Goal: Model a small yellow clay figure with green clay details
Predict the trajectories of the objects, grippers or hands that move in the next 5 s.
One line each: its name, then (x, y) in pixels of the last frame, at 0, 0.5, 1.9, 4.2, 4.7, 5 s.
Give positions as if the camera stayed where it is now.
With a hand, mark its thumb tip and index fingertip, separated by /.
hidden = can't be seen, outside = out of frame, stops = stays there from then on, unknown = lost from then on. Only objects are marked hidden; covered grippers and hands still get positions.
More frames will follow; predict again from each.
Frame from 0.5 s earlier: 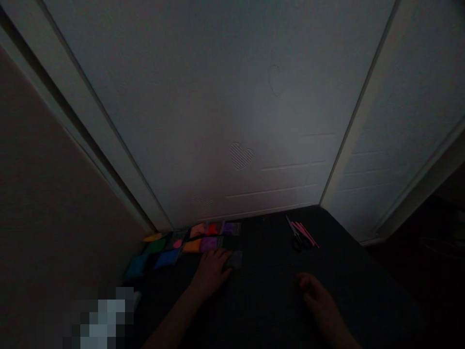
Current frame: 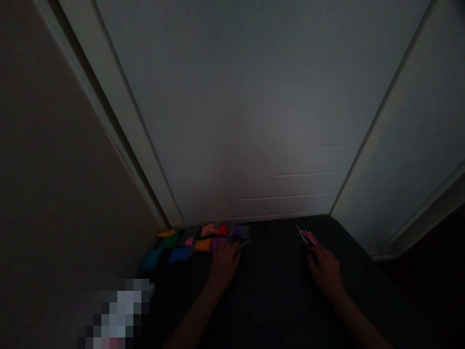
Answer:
clear bag of black clay: (241, 245) (233, 249) (231, 244) (237, 249) (246, 267) (249, 259)
left hand: (239, 253)/(241, 244) (234, 253)/(230, 247) (232, 252)/(231, 245) (236, 258)/(237, 249) (242, 272)/(246, 257) (242, 265)/(245, 258)

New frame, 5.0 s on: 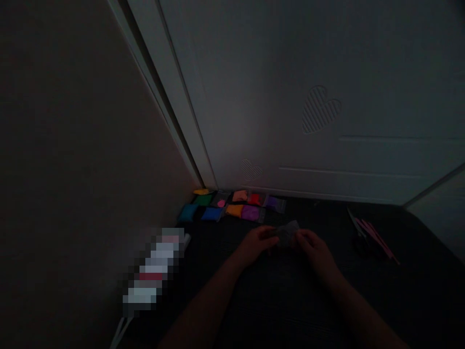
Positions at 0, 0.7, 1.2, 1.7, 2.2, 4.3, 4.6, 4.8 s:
clear bag of black clay: (286, 235) (286, 234) (283, 232) (283, 234) (280, 237) (288, 230) (293, 225) (294, 223)
clear bag of yellow clay: (201, 192) (201, 192) (201, 192) (201, 192) (201, 192) hidden hidden (237, 177)
left hand: (278, 240)/(280, 232) (278, 239)/(280, 238) (274, 234)/(275, 224) (275, 233)/(275, 228) (279, 241)/(277, 234) (214, 185)/(212, 180) (212, 179)/(210, 175) (235, 172)/(236, 170)
right hand: (299, 235)/(292, 235) (299, 235)/(296, 241) (297, 237)/(293, 239) (294, 240)/(293, 245) (293, 242)/(292, 246) (300, 231)/(297, 234) (304, 228)/(302, 228) (302, 227)/(302, 220)

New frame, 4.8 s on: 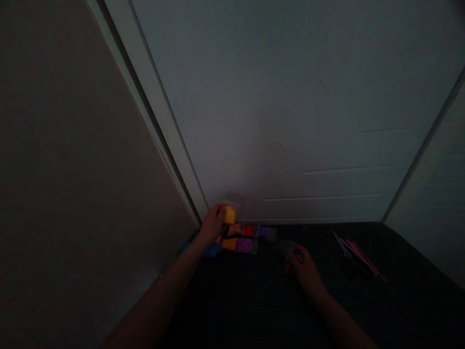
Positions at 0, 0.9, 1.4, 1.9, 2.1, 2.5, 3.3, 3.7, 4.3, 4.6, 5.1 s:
clear bag of black clay: (284, 250) (282, 230) stops
clear bag of yellow clay: (229, 213) (281, 267) (277, 241) (274, 248) (271, 253) (280, 252) (289, 252) (273, 237) (274, 237) (276, 226) (268, 226)
left hand: (225, 210)/(227, 208) (287, 270)/(293, 258) (272, 240)/(274, 239) (279, 259)/(278, 241) (283, 261)/(281, 252) (277, 255)/(278, 239) (288, 265)/(287, 247) (268, 246)/(267, 231) (265, 238)/(260, 221) (267, 247)/(267, 238) (272, 255)/(272, 246)
right hand: (289, 253)/(292, 247) (303, 245)/(293, 240) (302, 240)/(300, 243) (295, 246)/(296, 251) (292, 252)/(292, 256) (301, 243)/(298, 246) (310, 235)/(310, 236) (300, 243)/(293, 238) (299, 251)/(301, 254) (288, 252)/(288, 252) (281, 258)/(276, 254)

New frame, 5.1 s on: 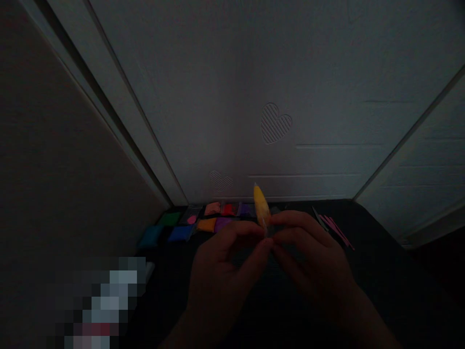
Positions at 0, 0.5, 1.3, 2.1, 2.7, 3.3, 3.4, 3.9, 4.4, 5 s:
clear bag of yellow clay: (262, 209) (261, 214) (261, 212) (259, 212) (260, 216) stops
left hand: (266, 245)/(266, 234) (263, 245)/(269, 240) (264, 244)/(267, 236) (264, 245)/(267, 243) (264, 246)/(267, 245) (263, 245)/(267, 247) (262, 242)/(267, 245) (262, 241)/(267, 241) (264, 238)/(269, 243) (266, 248)/(272, 254)
right hand: (276, 248)/(271, 244) (278, 253)/(274, 250) (277, 251)/(270, 246) (277, 257)/(269, 242) (281, 245)/(274, 241) (277, 247)/(269, 242) (274, 246)/(267, 241) (273, 246)/(265, 239) (275, 240)/(266, 232) (277, 244)/(269, 242)

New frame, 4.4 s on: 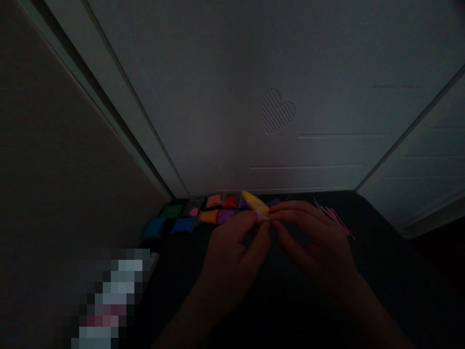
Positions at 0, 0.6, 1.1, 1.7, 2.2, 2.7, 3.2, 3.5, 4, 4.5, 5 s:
clear bag of yellow clay: (256, 206) (259, 206) (262, 208) (263, 212) (264, 208) (264, 207) (261, 197) (263, 197) (253, 199) (255, 207) (256, 207)
left hand: (267, 226)/(272, 232) (269, 236)/(275, 242) (271, 240)/(278, 242) (270, 244)/(276, 254) (270, 237)/(272, 248) (268, 240)/(272, 249) (263, 226)/(268, 231) (265, 225)/(266, 226) (264, 221)/(268, 228) (269, 229)/(273, 241) (270, 230)/(267, 249)
right hand: (279, 228)/(269, 220) (281, 232)/(273, 230) (279, 234)/(275, 232) (279, 241)/(275, 239) (274, 235)/(271, 232) (274, 237)/(272, 234) (273, 227)/(263, 220) (271, 227)/(264, 225) (271, 224)/(261, 217) (274, 230)/(269, 226) (276, 230)/(271, 227)

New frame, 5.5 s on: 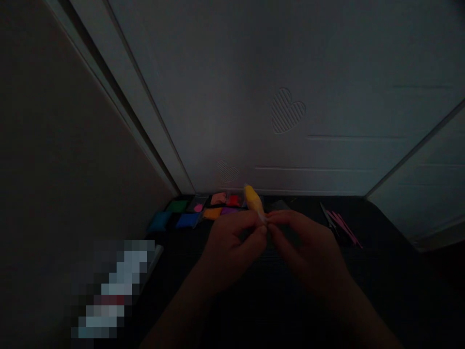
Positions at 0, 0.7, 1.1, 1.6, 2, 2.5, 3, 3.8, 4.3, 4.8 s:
clear bag of yellow clay: (254, 203) (256, 197) (260, 201) (274, 211) (275, 213) (258, 200) (256, 203) (270, 217) (267, 218) (266, 220)
left hand: (264, 228)/(263, 243) (267, 225)/(268, 236) (271, 234)/(272, 240) (277, 250)/(273, 261) (271, 236)/(271, 255) (270, 228)/(272, 230) (263, 231)/(268, 246) (272, 236)/(269, 257) (271, 242)/(286, 258) (273, 244)/(274, 266)
right hand: (273, 231)/(262, 224) (273, 229)/(265, 225) (275, 233)/(268, 229) (278, 240)/(275, 238) (287, 245)/(282, 248) (277, 234)/(270, 232) (272, 237)/(265, 236) (278, 244)/(280, 256) (279, 250)/(268, 258) (276, 250)/(276, 263)

